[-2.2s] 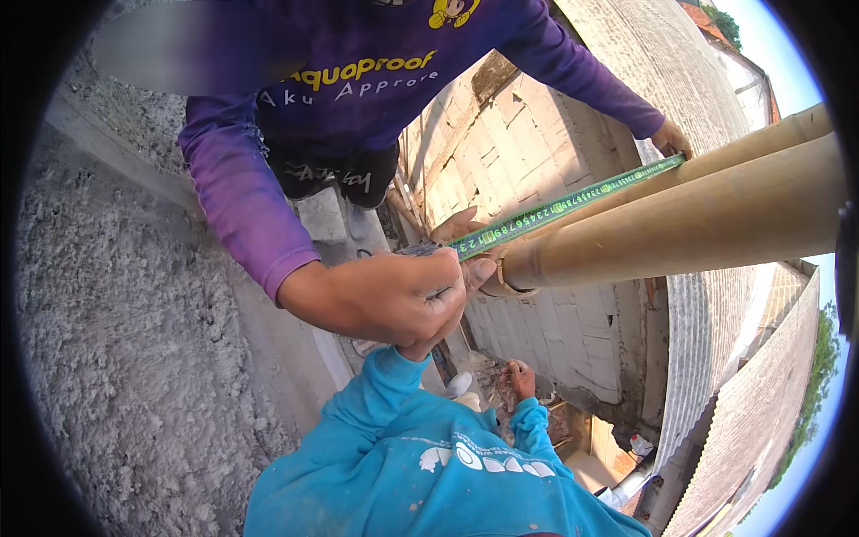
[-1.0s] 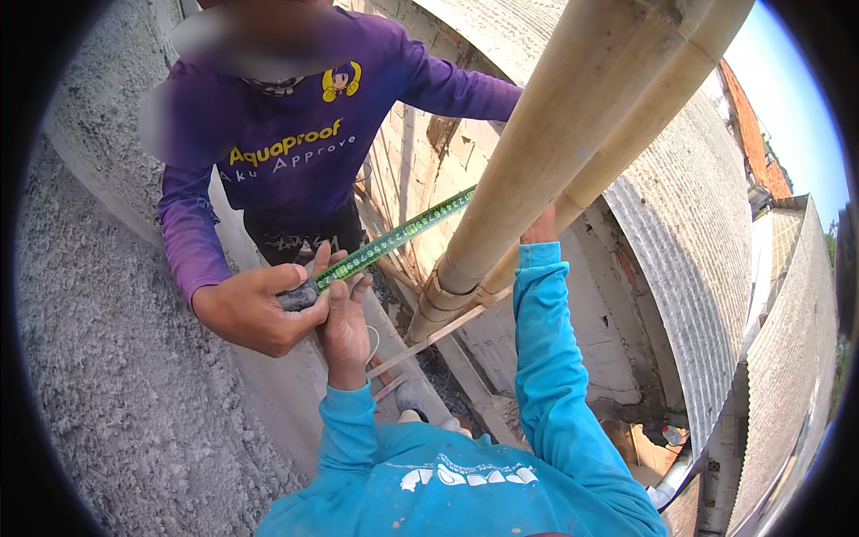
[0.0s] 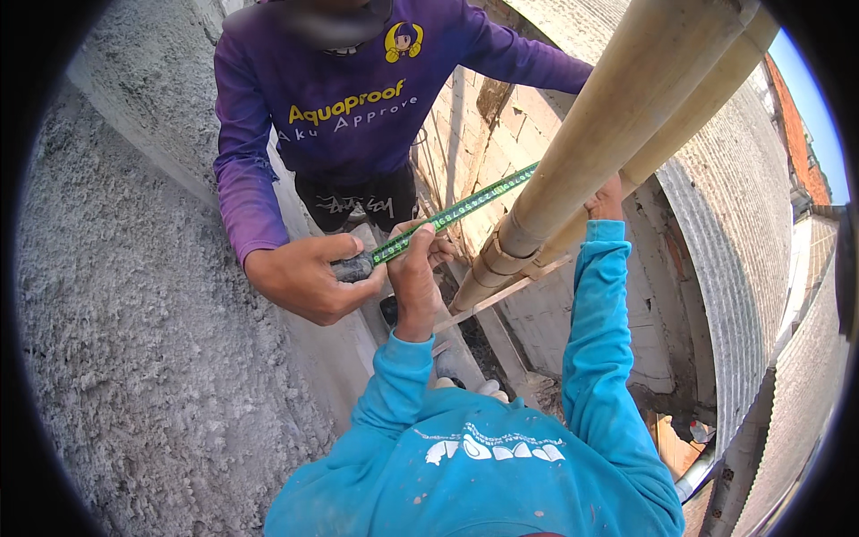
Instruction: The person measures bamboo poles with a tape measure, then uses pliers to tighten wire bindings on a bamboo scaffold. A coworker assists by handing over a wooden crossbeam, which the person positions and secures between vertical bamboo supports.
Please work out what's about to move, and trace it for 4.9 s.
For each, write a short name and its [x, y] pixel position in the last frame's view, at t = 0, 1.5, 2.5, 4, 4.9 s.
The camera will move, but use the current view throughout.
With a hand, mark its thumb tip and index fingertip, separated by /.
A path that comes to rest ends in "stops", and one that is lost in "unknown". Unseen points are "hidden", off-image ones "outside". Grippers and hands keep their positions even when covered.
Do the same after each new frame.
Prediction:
green tape measure: [409, 240] [367, 161] hidden hidden hidden
left hand: [423, 225]/[426, 223] [345, 172]/[348, 172] [585, 387]/[578, 363] [601, 421]/[611, 397] [594, 410]/[606, 390]
right hand: [602, 146]/[587, 139] [514, 436]/[509, 437] [579, 360]/[579, 340] [613, 399]/[610, 373] [603, 388]/[602, 368]

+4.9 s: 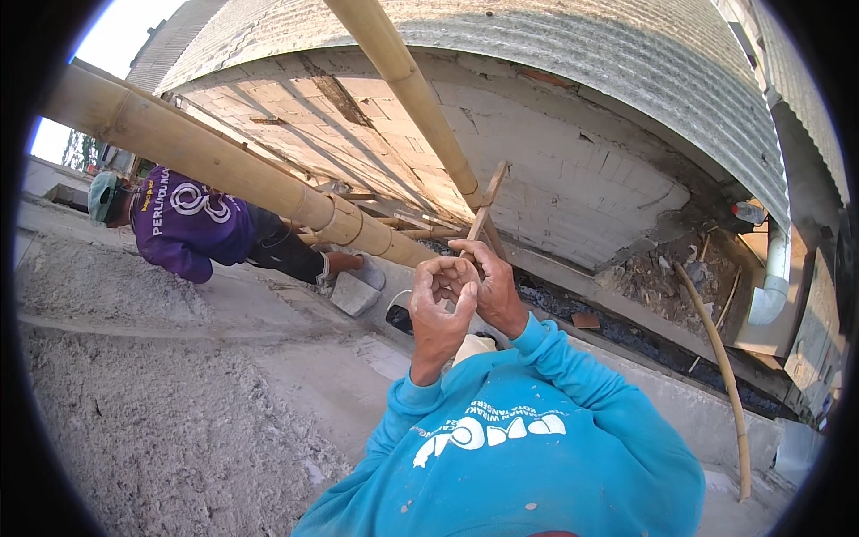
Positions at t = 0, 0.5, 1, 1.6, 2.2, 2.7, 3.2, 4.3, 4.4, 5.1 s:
left hand: [465, 292]/[455, 264] [483, 280]/[473, 256] [501, 278]/[496, 255] [508, 277]/[505, 253] [504, 288]/[499, 268] [515, 299]/[510, 281] [508, 296]/[506, 279] [506, 379]/[503, 374] [508, 378]/[505, 374] [497, 381]/[501, 386]
right hand: [455, 264]/[455, 246] [475, 264]/[475, 242] [501, 263]/[504, 248] [511, 262]/[513, 249] [502, 272]/[501, 259] [512, 278]/[505, 272] [509, 275]/[498, 275] [554, 353]/[559, 352] [555, 351]/[560, 351] [552, 343]/[569, 348]

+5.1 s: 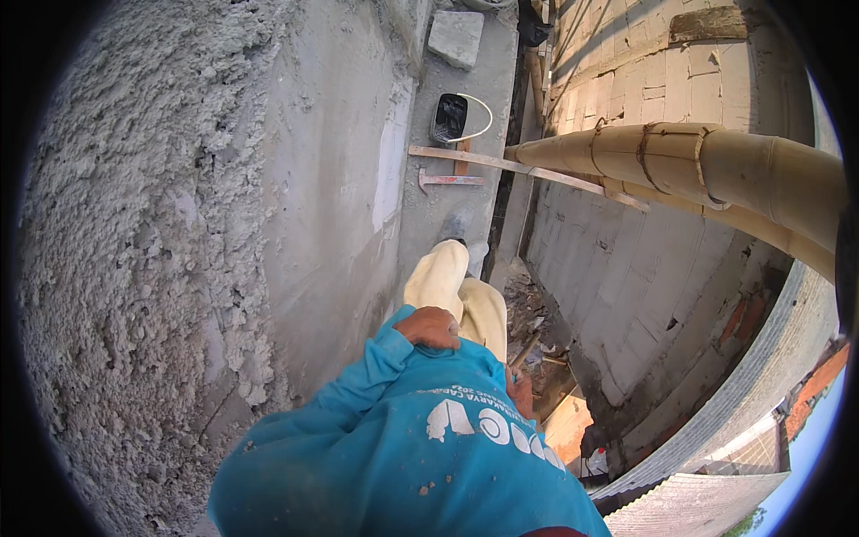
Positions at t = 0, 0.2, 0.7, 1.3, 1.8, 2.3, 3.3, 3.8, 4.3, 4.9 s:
left hand: [456, 345]/[447, 338] [455, 290]/[451, 287] [427, 188]/[428, 189] [420, 181]/[419, 175] [432, 148]/[431, 144] [450, 119]/[450, 117] [431, 155]/[427, 145] [423, 183]/[421, 176] [448, 167]/[446, 160] [497, 204]/[492, 196]
right hand: [503, 365]/[500, 378] [501, 350]/[504, 358] [501, 241]/[504, 241] [467, 191]/[466, 187] [468, 193]/[468, 190] [477, 195]/[478, 192] [483, 199]/[483, 197] [494, 207]/[496, 206] [498, 193]/[496, 192] [535, 186]/[532, 180]

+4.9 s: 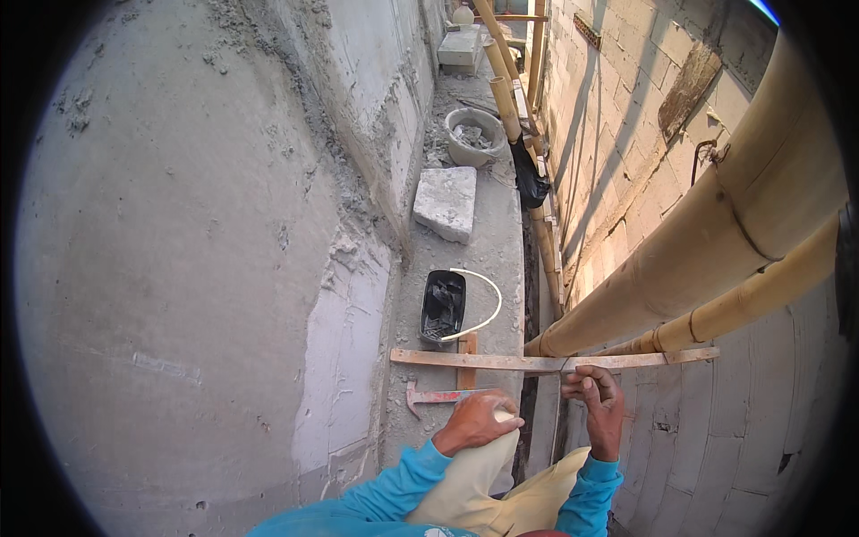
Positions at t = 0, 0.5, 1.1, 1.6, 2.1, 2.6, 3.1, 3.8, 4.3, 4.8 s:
metal pincer pliers: [474, 103] [474, 103] [474, 103] [474, 103] [474, 103] [474, 103] [474, 103] [474, 103] [473, 119] [453, 78]
left hand: [520, 425]/[512, 413] [487, 457]/[474, 441] outside/[381, 532] [328, 470]/[332, 447] [244, 406]/[264, 380] [201, 335]/[238, 345] outside outside outside outside
right hand: [583, 379]/[575, 372] [482, 500]/[483, 473] outside outside/[586, 534] [622, 168]/[586, 208] [419, 92]/[415, 105] [460, 111]/[460, 119] [471, 114]/[478, 113] [477, 124]/[480, 122] [450, 91]/[450, 83]

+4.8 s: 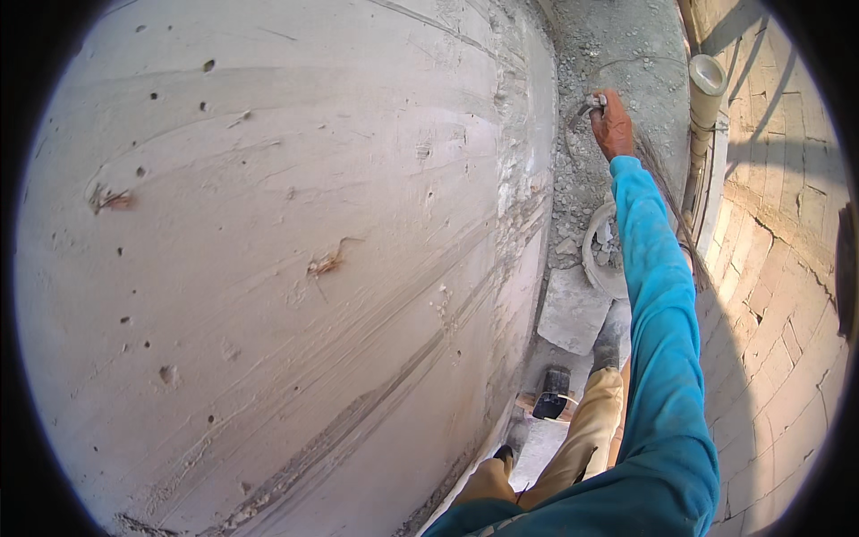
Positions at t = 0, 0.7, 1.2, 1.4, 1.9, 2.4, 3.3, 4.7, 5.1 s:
metal pincer pliers: [604, 114] [534, 463] [519, 489] [509, 520] outside hidden hidden outside outside
left hand: outside/[254, 535] outside outside outside outside outside outside outside [526, 507]/[530, 496]
right hand: [595, 111]/[595, 92] [547, 414]/[567, 386] [528, 456]/[535, 441] [525, 511]/[523, 500] unknown

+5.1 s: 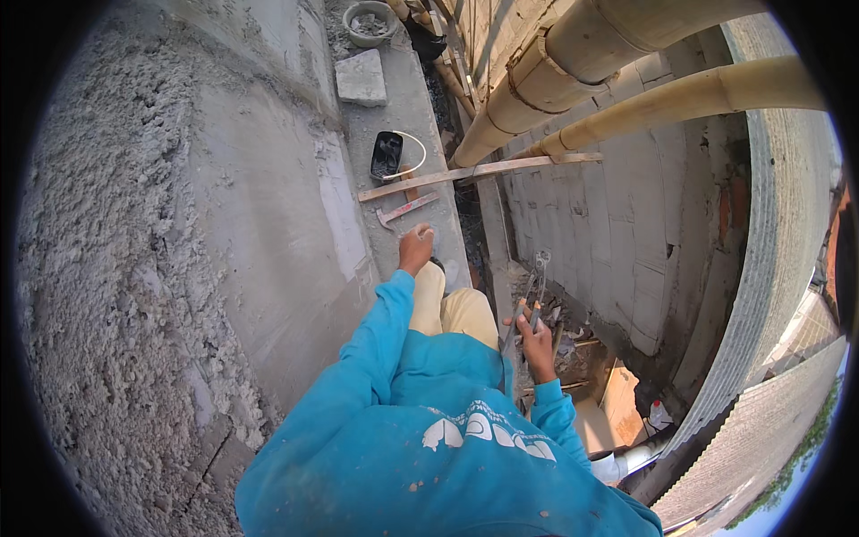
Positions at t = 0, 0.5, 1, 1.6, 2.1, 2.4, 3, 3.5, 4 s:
metal pincer pliers: [534, 293] [518, 246] [497, 195] [495, 188] [488, 186] [477, 196] [485, 198] [496, 187] [501, 184]
left hand: [430, 230]/[426, 224] [408, 234]/[406, 233] [454, 161]/[453, 161] [470, 182]/[473, 181] [459, 175]/[452, 146] stops
right hand: [522, 314]/[517, 306] [519, 267]/[518, 255] [508, 213]/[506, 192] [506, 201]/[502, 183] [501, 198]/[503, 199] [473, 210]/[473, 215] [482, 214]/[489, 203] [509, 196]/[510, 185] [520, 190]/[511, 176]

